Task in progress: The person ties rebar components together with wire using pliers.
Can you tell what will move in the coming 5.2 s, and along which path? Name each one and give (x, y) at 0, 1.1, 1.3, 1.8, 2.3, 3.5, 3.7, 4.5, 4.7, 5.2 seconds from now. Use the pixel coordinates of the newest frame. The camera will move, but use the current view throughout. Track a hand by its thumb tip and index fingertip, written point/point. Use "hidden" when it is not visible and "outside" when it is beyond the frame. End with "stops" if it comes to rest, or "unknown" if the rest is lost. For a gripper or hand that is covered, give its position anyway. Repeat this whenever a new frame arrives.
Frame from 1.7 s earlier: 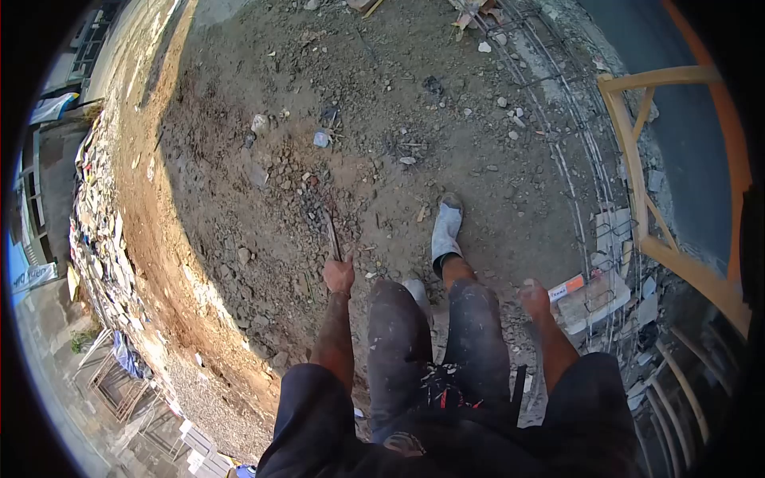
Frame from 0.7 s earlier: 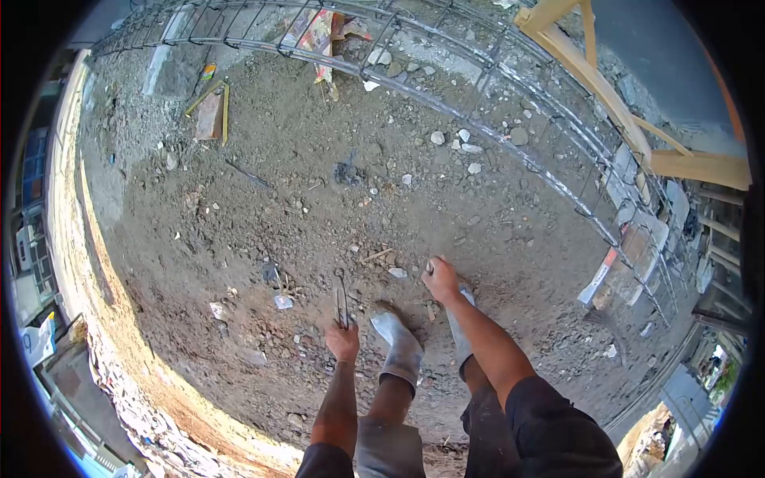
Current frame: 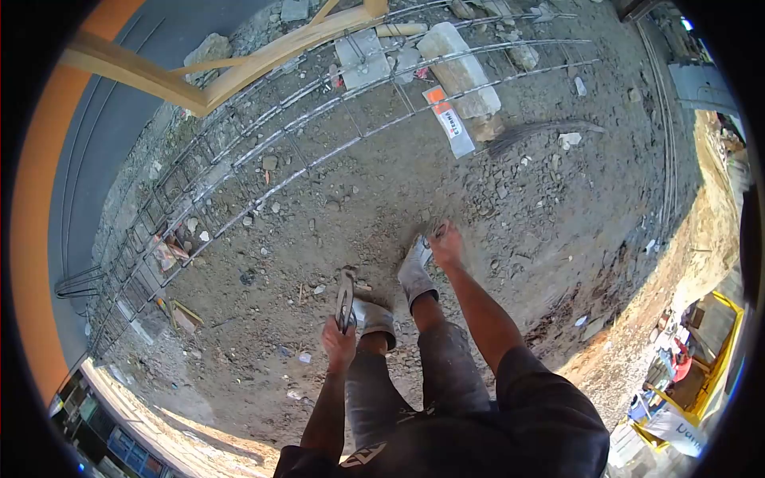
bare metal pliers: (345, 299) (471, 140) (485, 135) (532, 145) (533, 144) (482, 129) stops
small coil of tie wire: (435, 234) (595, 200) (614, 176) (588, 133) (593, 108) (521, 77) (521, 84) (518, 74) stops
left hand: (349, 324)/(338, 323) (506, 123)/(498, 116) (524, 118)/(517, 110) (581, 134)/(575, 131) (575, 142)/(570, 141) (521, 77)/(513, 72) (526, 73)/(518, 65) (524, 68)/(521, 65) (526, 72)/(524, 69) (522, 78)/(516, 74)
right hand: (428, 236)/(440, 223) (595, 197)/(598, 198) (612, 176)/(616, 177) (584, 129)/(585, 134) (594, 102)/(588, 99) (521, 76)/(517, 77) stops

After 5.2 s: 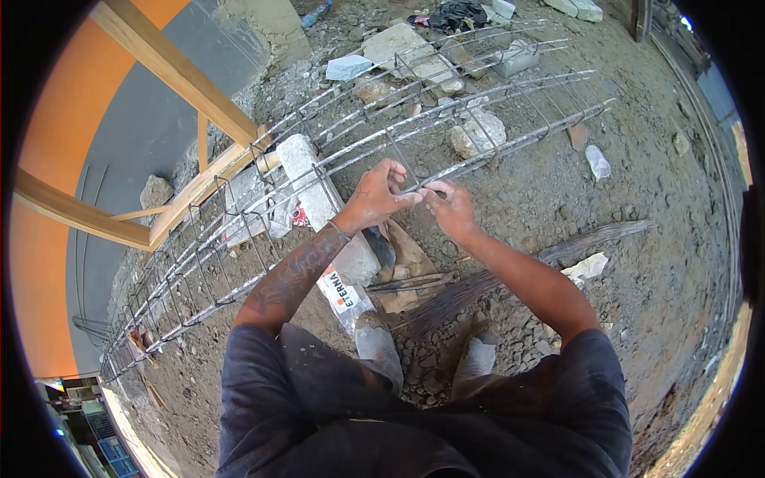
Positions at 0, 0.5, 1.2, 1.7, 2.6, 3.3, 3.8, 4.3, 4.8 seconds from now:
small coil of tie wire: (416, 191) (410, 190) (400, 197) (413, 190) (402, 186) (400, 184) hidden hidden hidden
left hand: (417, 193)/(407, 189) (407, 194)/(397, 188) (409, 181)/(412, 186) (408, 183)/(409, 182) (418, 192)/(410, 186) (416, 186)/(412, 196) (344, 230)/(333, 233) (376, 206)/(367, 211) (406, 187)/(411, 193)
right hand: (424, 193)/(423, 193) (413, 178)/(420, 192) (420, 187)/(421, 192) (419, 195)/(423, 190) (398, 167)/(407, 175) (655, 406)/(657, 400) (679, 186)/(678, 177) (670, 181)/(672, 185) unknown

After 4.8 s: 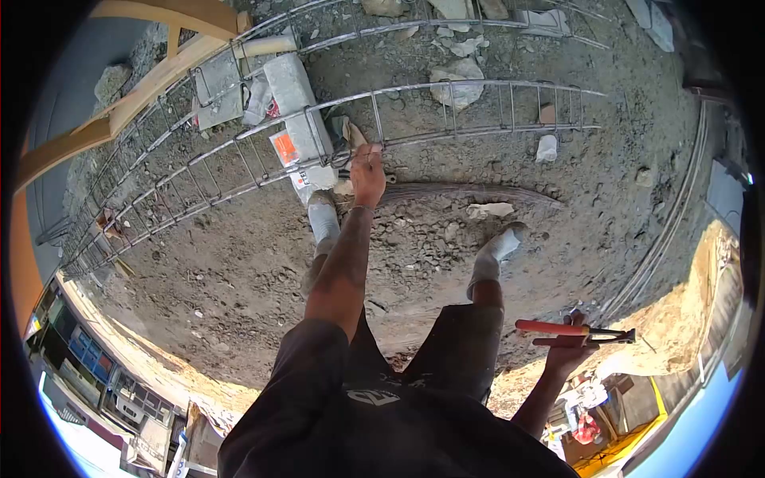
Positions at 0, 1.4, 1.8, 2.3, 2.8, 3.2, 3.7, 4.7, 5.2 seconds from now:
small coil of tie wire: hidden (337, 169) hidden hidden hidden (431, 173) (426, 158) (355, 200) (422, 190)
orange-handled pliers: (576, 333) (370, 192) (390, 193) (384, 194) (388, 193) (414, 186) (420, 187) (394, 199) (398, 204)
left hand: (373, 148)/(376, 146) (372, 162)/(372, 158) (412, 164)/(406, 177) (405, 161)/(403, 172) (406, 168)/(405, 178) (420, 173)/(424, 181) (413, 166)/(417, 178) (410, 180)/(396, 195) (410, 181)/(409, 185)
right hand: (600, 336)/(583, 323) (374, 197)/(378, 199) (387, 198)/(407, 191) (386, 214)/(384, 220) (392, 214)/(387, 219) (426, 213)/(430, 203) (434, 206)/(437, 195) (384, 235)/(401, 234) (391, 239)/(410, 239)

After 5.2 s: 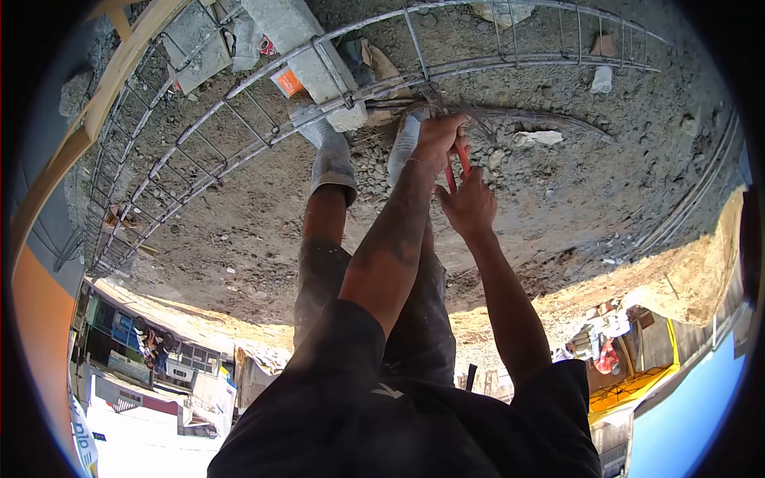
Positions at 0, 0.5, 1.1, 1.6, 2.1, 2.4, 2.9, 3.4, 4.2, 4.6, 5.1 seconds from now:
small coil of tie wire: (478, 127) (465, 116) (460, 82) (433, 130) (415, 114) (432, 93) (435, 49) (490, 106) (409, 20) (421, 16) (405, 21)
orange-handled pliers: (452, 146) (472, 156) (519, 133) (541, 51) stops
left hand: (462, 116)/(461, 120) (482, 120)/(474, 135) (477, 80)/(476, 83) (451, 87)/(463, 98) (402, 98)/(420, 127) (446, 106)/(444, 134) (417, 2)/outside (412, 5)/(401, 5) (409, 29)/(401, 13) (401, 26)/(390, 30) (397, 33)/(392, 34)
right hand: (443, 186)/(465, 184) (456, 199)/(479, 194) (534, 165)/(533, 169) (530, 65)/(549, 61) (469, 42)/(455, 46) (449, 50)/(438, 45) (434, 42)/(431, 35) (445, 55)/(444, 54) (416, 11)/(414, 27) outside/(421, 25) (407, 8)/(405, 25)

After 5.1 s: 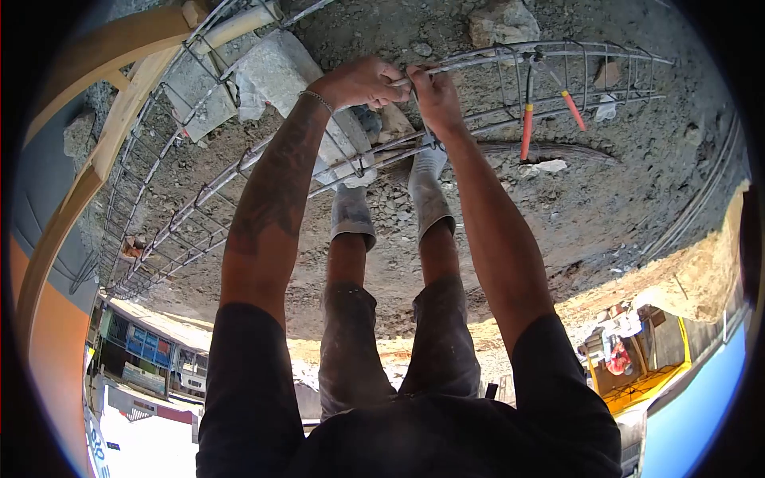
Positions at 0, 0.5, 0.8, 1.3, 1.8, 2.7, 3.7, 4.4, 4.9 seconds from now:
small coil of tie wire: (409, 81) (407, 85) (404, 83) (406, 82) (406, 80) (392, 60) (350, 46) (345, 71) (349, 82)
orange-handled pliers: (546, 100) (546, 100) (546, 100) (546, 100) (546, 100) (546, 100) (537, 101) (410, 159) (397, 138)
left hand: (401, 98)/(396, 94) (406, 101)/(393, 92) (408, 88)/(391, 84) (402, 77)/(398, 80) (396, 71)/(393, 73) (410, 94)/(409, 81) (375, 79)/(386, 70) (385, 87)/(386, 85) (388, 86)/(385, 102)
right hand: (410, 71)/(409, 84) (414, 68)/(417, 83) (408, 70)/(419, 88) (410, 84)/(420, 85) (404, 84)/(413, 94) (385, 42)/(386, 38) (520, 102)/(535, 117) (408, 166)/(408, 172) (404, 147)/(409, 151)

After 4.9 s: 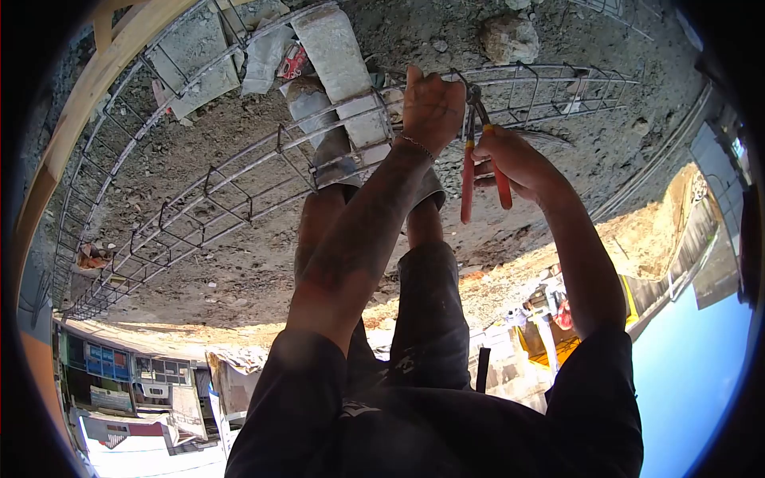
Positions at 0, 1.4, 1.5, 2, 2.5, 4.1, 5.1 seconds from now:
small coil of tie wire: (421, 79) hidden hidden hidden (465, 126) (534, 132) (436, 131)
orange-handled pliers: (480, 143) (516, 124) (511, 118) (518, 115) (526, 102) (541, 84) (540, 114)
left hand: (460, 93)/(453, 105) (479, 68)/(493, 91) (475, 68)/(489, 89) (486, 74)/(498, 89) (496, 71)/(507, 83) (544, 74)/(537, 67) (544, 125)/(541, 112)
right hand: (475, 148)/(471, 150) (533, 145)/(537, 152) (531, 143)/(532, 153) (541, 136)/(555, 130) (552, 124)/(558, 121) (575, 96)/(573, 84) (554, 136)/(548, 116)

